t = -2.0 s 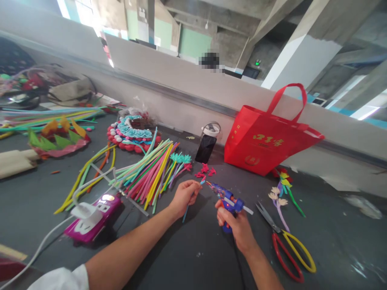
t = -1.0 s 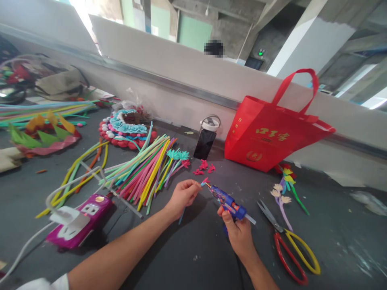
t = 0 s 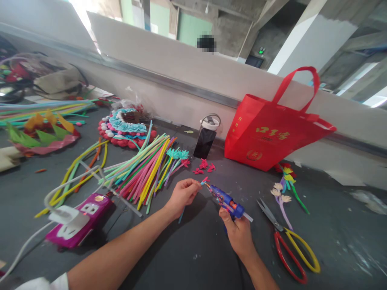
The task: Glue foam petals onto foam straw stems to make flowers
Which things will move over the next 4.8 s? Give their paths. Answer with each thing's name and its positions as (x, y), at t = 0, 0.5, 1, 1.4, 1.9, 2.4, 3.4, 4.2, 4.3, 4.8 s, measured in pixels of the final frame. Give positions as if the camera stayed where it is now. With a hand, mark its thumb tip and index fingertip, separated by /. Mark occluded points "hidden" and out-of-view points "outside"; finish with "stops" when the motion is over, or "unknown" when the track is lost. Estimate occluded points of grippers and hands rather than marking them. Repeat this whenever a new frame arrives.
blue hot glue gun: (229, 205) (231, 203) (217, 215) (212, 221) stops
left hand: (202, 185)/(200, 190) (202, 186)/(200, 190) (196, 182)/(192, 187) (196, 182)/(194, 187) (197, 184)/(196, 187) (199, 186)/(198, 187) stops
right hand: (222, 210)/(219, 214) (224, 208)/(221, 211) (215, 219)/(222, 216) (219, 196)/(216, 194) (212, 181)/(212, 184) (213, 178)/(213, 181) (209, 180)/(208, 183) stops

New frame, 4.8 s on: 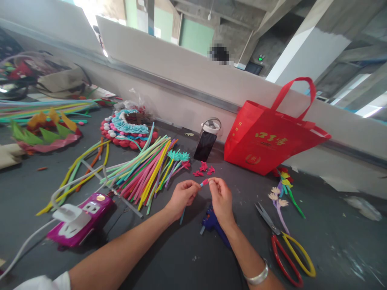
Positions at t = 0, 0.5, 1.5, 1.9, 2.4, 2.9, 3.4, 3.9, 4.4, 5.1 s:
blue hot glue gun: (211, 221) (211, 221) (211, 221) (211, 221) (211, 221) (216, 224) (244, 218) (233, 207) (233, 210) (231, 211)
right hand: (212, 181)/(209, 182) (208, 182)/(208, 181) (209, 183)/(207, 185) (209, 183)/(207, 185) (217, 180)/(214, 182) (220, 232)/(225, 215) (242, 226)/(232, 216) (229, 212)/(219, 210) (228, 218)/(220, 217) (224, 218)/(220, 218)

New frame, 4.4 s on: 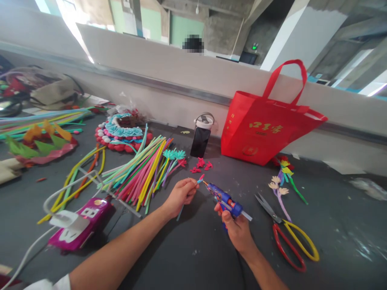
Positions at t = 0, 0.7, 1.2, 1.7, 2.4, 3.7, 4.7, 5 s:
blue hot glue gun: (227, 203) (226, 204) (225, 203) (226, 203) (220, 209) (214, 216) stops
pink foam petal: hidden hidden hidden hidden hidden (204, 169) (199, 175) (199, 175)
left hand: (199, 183)/(197, 188) (199, 183)/(197, 189) (199, 183)/(197, 189) (198, 183)/(197, 189) (191, 178)/(189, 184) (192, 179)/(191, 184) (194, 182)/(193, 186) (194, 182)/(193, 186)
right hand: (223, 211)/(217, 211) (220, 211)/(218, 212) (220, 211)/(218, 211) (221, 210)/(217, 211) (217, 213)/(225, 211) (209, 175)/(207, 170) (201, 177)/(201, 177) (201, 177)/(201, 177)

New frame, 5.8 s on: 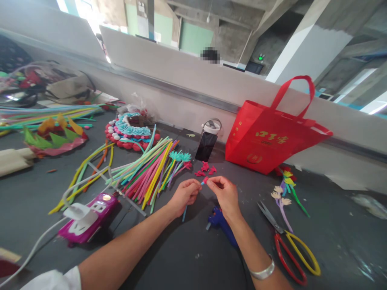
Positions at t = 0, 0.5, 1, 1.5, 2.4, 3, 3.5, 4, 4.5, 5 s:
light blue foam straw stem: (190, 201) (190, 200) (190, 200) (190, 199) (190, 200) (191, 201) (191, 202) (190, 203) (189, 218) (190, 220)
left hand: (202, 186)/(200, 190) (201, 184)/(198, 188) (201, 183)/(199, 186) (201, 182)/(199, 187) (202, 183)/(200, 189) (203, 185)/(201, 191) (202, 185)/(200, 189) (201, 185)/(200, 189) (200, 196)/(198, 197) (200, 202)/(198, 199)
right hand: (208, 181)/(208, 182) (215, 177)/(216, 175) (219, 175)/(218, 177) (219, 177)/(219, 186) (210, 181)/(209, 180) (211, 180)/(209, 183) (213, 179)/(210, 179) (215, 213)/(210, 213) (197, 261)/(192, 264) (198, 264)/(194, 269)

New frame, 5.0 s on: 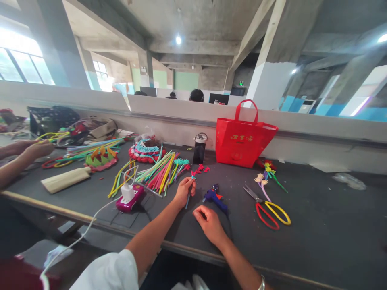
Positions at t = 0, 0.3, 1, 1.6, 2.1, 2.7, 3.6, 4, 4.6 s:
blue hot glue gun: (213, 198) (213, 198) (213, 198) (213, 198) (213, 198) (214, 197) (222, 185) stops
light blue foam straw stem: (190, 193) (193, 188) (200, 189) (202, 182) (187, 179) (186, 182) (193, 186) stops
left hand: (194, 179)/(194, 181) (197, 175)/(195, 177) (203, 176)/(203, 179) (201, 175)/(201, 177) (188, 166)/(186, 169) (187, 168)/(188, 171) (197, 174)/(198, 178) stops
right hand: (196, 212)/(194, 217) (195, 207)/(195, 213) (209, 186)/(205, 182) (202, 191)/(202, 193) (206, 188)/(204, 191) (221, 205)/(220, 198) (220, 191)/(216, 189) (218, 194)/(215, 192) (216, 192)/(215, 193)

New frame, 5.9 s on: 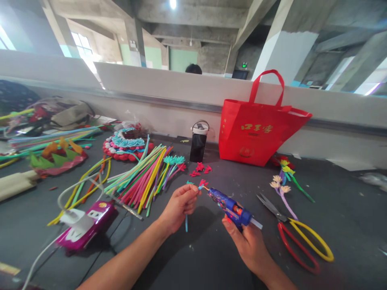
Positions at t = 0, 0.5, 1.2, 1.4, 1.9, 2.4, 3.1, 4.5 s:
blue hot glue gun: (233, 211) (231, 213) (233, 211) (223, 215) (209, 229) (207, 241) stops
light blue foam straw stem: (190, 208) (190, 208) (186, 204) (183, 202) (180, 201) (181, 199) (181, 199) (186, 206)
pink foam petal: hidden hidden hidden hidden hidden hidden (211, 171) (200, 180)
left hand: (198, 190)/(197, 195) (198, 190)/(197, 196) (191, 185)/(192, 190) (187, 181)/(188, 186) (184, 180)/(186, 185) (185, 180)/(187, 184) (186, 180)/(187, 185) (194, 187)/(191, 193)
right hand: (227, 221)/(224, 219) (225, 222)/(224, 219) (226, 218)/(226, 212) (218, 219)/(221, 216) (211, 232)/(217, 225) (218, 189)/(215, 186) (210, 170)/(212, 168) (206, 182)/(205, 177)

